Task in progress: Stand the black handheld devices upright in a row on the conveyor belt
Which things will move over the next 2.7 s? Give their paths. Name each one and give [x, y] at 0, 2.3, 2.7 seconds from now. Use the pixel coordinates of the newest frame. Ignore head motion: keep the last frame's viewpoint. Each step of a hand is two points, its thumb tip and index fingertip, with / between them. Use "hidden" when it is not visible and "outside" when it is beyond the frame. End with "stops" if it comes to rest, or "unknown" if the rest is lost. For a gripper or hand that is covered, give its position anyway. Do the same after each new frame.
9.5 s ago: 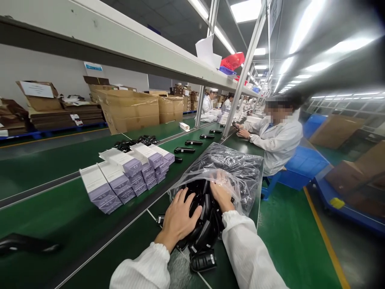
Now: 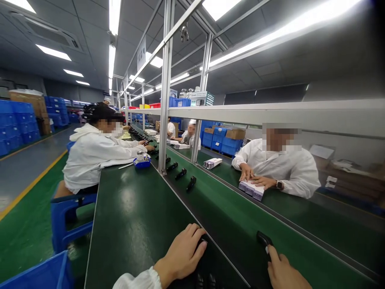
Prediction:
left hand: [204, 244]/[209, 236] outside/[233, 276] [216, 267]/[222, 265]

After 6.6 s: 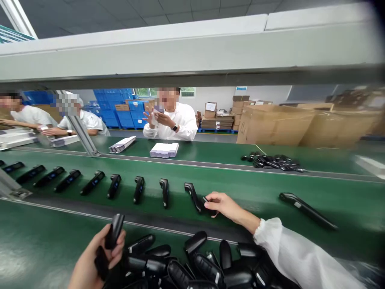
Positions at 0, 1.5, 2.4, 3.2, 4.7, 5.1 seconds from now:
black battery cover: [206, 204] [239, 265] stops
black battery cover: [115, 230] [168, 215] [195, 203] [207, 207] [186, 255] [186, 255]
black battery cover: [101, 262] hidden [128, 257] [161, 256] [203, 229] [203, 229]
black battery cover: hidden hidden hidden hidden [167, 234] [189, 208]
left hand: [119, 226]/[117, 239] [185, 225]/[182, 230] [164, 222]/[164, 212] [183, 220]/[185, 210] [180, 234]/[187, 217] [181, 269]/[189, 247]
right hand: [204, 205]/[204, 206] [185, 220]/[188, 220] [203, 200]/[205, 198] [207, 199]/[212, 195] [191, 213]/[190, 203] [198, 209]/[196, 202]

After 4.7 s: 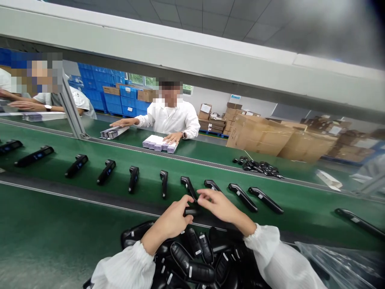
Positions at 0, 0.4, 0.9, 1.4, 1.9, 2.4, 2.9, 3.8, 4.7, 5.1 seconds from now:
black battery cover: [190, 212] [197, 196] [203, 191] [255, 228] stops
black battery cover: hidden [188, 234] [188, 216] [175, 207] [192, 199] [203, 195] [239, 217] stops
black battery cover: hidden hidden hidden hidden [169, 243] [163, 216] [153, 217] [184, 194] [214, 211] [214, 211]
black battery cover: hidden hidden hidden hidden hidden hidden hidden [129, 211] [177, 195] [185, 195]
black battery cover: hidden hidden hidden hidden hidden hidden hidden hidden [149, 236] [162, 225]
left hand: [189, 217]/[195, 204] [191, 246]/[197, 228] [185, 214]/[192, 211] [175, 205]/[180, 202] [179, 246]/[184, 235] [173, 210]/[175, 211] [163, 208]/[162, 210] [159, 206]/[165, 205] [160, 222]/[160, 223] [168, 222]/[170, 223]
right hand: [199, 200]/[196, 192] [200, 199]/[198, 193] [207, 193]/[207, 189] [183, 216]/[181, 206] [198, 201]/[195, 193] [206, 194]/[207, 193] [176, 212]/[173, 211] [189, 186]/[189, 190] [191, 197]/[189, 189] [196, 195]/[196, 186]

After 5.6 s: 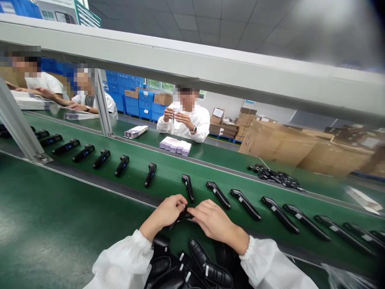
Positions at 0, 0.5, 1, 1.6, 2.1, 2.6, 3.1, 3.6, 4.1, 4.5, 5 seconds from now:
black battery cover: [185, 214] [198, 194] [205, 193] [218, 193] [256, 239] stops
black battery cover: hidden [176, 218] [175, 216] [182, 215] [182, 216] [187, 195] [196, 195] [203, 194] [211, 201] stops
black battery cover: hidden hidden hidden hidden hidden hidden [151, 240] [150, 200] [180, 199] [188, 192] [193, 194]
black battery cover: hidden hidden hidden hidden hidden hidden hidden hidden hidden [151, 239] [148, 216]
left hand: [183, 205]/[187, 207] [177, 215]/[178, 205] [166, 223]/[176, 215] [176, 220]/[185, 212] [176, 225]/[181, 217] [160, 228]/[176, 213] [158, 231]/[165, 222] [152, 201]/[153, 201] [154, 246]/[160, 229] [147, 245]/[154, 238] [148, 223]/[151, 209]
right hand: [195, 218]/[185, 211] [202, 201]/[200, 190] [211, 201]/[210, 192] [207, 200]/[209, 187] [180, 223]/[178, 217] [190, 194]/[190, 196] [200, 200]/[200, 193] [200, 195]/[203, 186] [180, 198]/[177, 194] [190, 196]/[190, 187] [169, 206]/[167, 207]

